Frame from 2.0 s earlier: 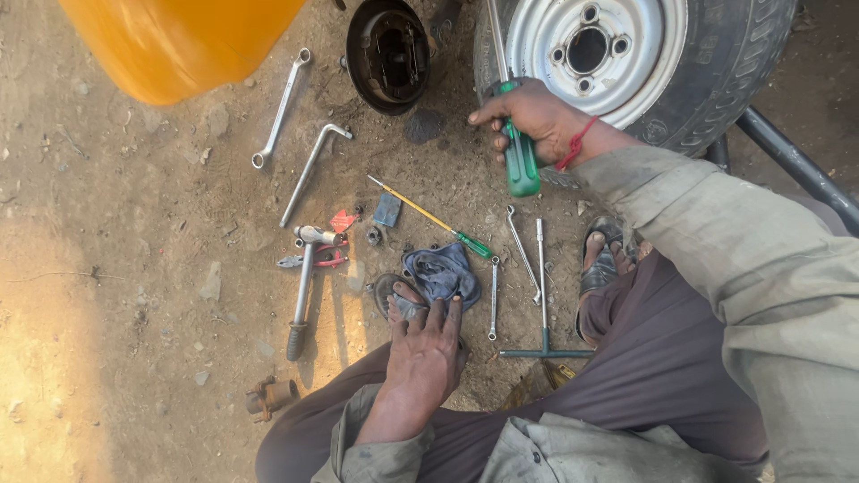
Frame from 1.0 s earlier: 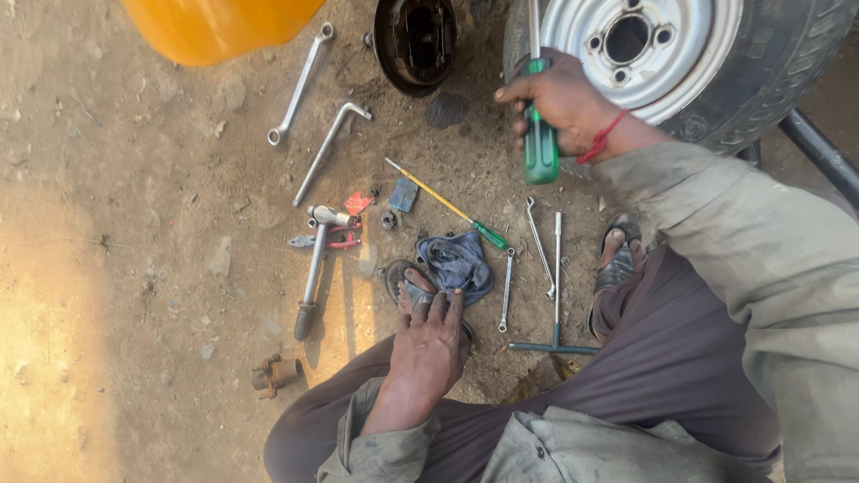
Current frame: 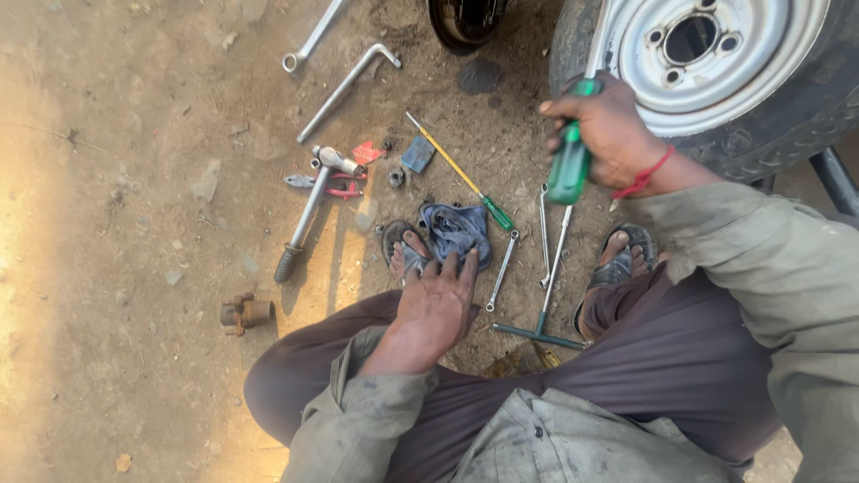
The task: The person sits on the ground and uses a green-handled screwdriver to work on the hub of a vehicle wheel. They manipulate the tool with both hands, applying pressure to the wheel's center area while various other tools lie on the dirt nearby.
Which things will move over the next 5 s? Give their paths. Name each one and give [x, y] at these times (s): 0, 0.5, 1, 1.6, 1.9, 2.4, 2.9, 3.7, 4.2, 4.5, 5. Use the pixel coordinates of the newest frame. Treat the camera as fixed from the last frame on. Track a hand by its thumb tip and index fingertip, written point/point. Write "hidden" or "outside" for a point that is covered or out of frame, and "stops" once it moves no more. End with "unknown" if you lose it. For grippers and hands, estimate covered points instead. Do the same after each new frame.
large green-handled screwdriver: [585, 94] [565, 116] [540, 197] [492, 95] [398, 35] outside outside outside outside outside outside
left hand: [465, 305]/[469, 248] [465, 297]/[475, 246] [461, 265]/[469, 220] [508, 151]/[510, 152] [412, 74]/[389, 64] [387, 27]/outside outside outside [392, 5]/outside outside [384, 8]/outside
right hand: [547, 106]/[565, 95] [525, 140]/[540, 98] [518, 198]/[524, 200] [462, 109]/[469, 113] [438, 127]/[431, 80] [544, 288]/[495, 247] [578, 296]/[529, 263] [573, 304]/[524, 272] [569, 299]/[521, 262] [584, 308]/[532, 275] [568, 305]/[521, 265]

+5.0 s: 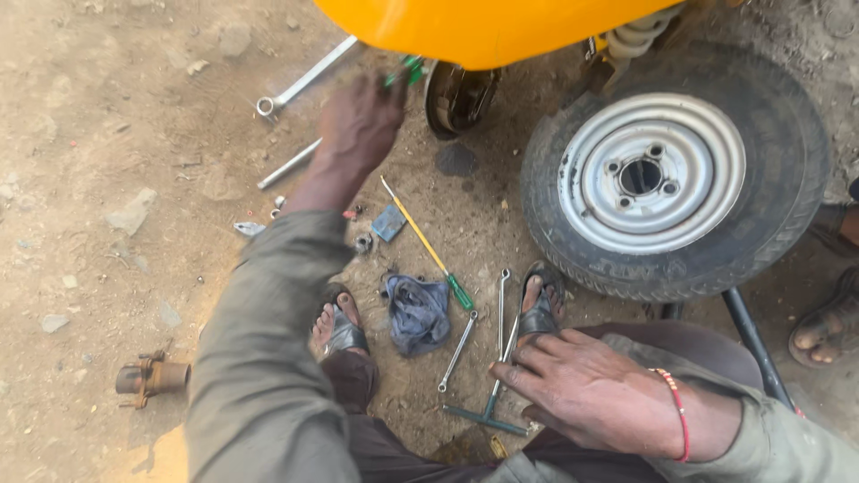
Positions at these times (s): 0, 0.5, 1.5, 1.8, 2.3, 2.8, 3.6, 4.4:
large green-handled screwdriver: [409, 70] [399, 76] [416, 85] [426, 131] [408, 80] [394, 74] [416, 68] hidden
left hand: [389, 92]/[407, 57] [379, 103]/[396, 70] [400, 113]/[404, 80] [405, 138]/[397, 127] [384, 111]/[388, 79] [372, 102]/[380, 74] [391, 93]/[397, 81] [442, 56]/[438, 63]

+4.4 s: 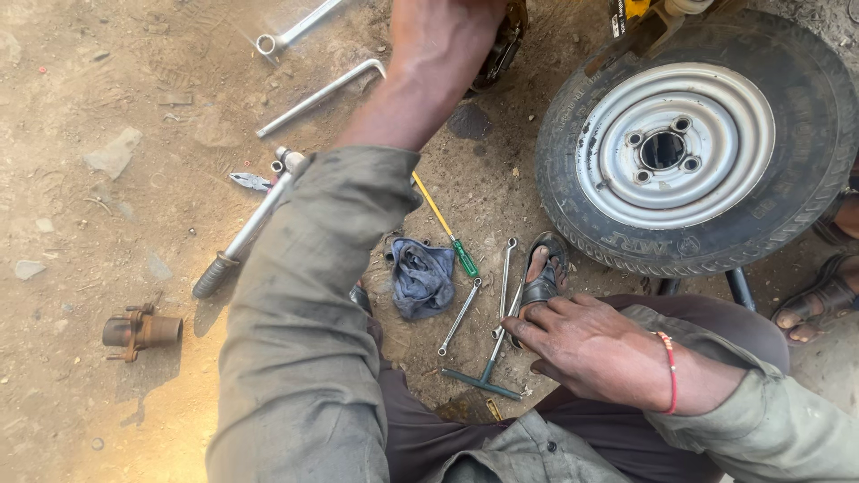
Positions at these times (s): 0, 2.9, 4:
left hand: outside/[470, 5] [470, 48]/[465, 52] [474, 60]/[509, 33]
right hand: [544, 370]/[505, 323] [567, 370]/[522, 321] [581, 382]/[529, 334]

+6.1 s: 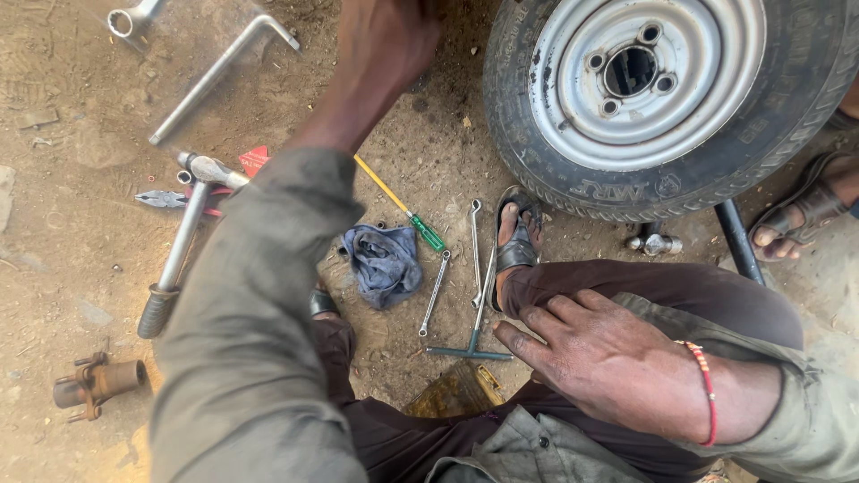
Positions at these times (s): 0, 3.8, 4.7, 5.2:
left hand: outside [394, 49]/[390, 7] unknown
right hand: [567, 371]/[501, 325] [516, 361]/[470, 317] [503, 358]/[452, 312] [512, 361]/[463, 314]

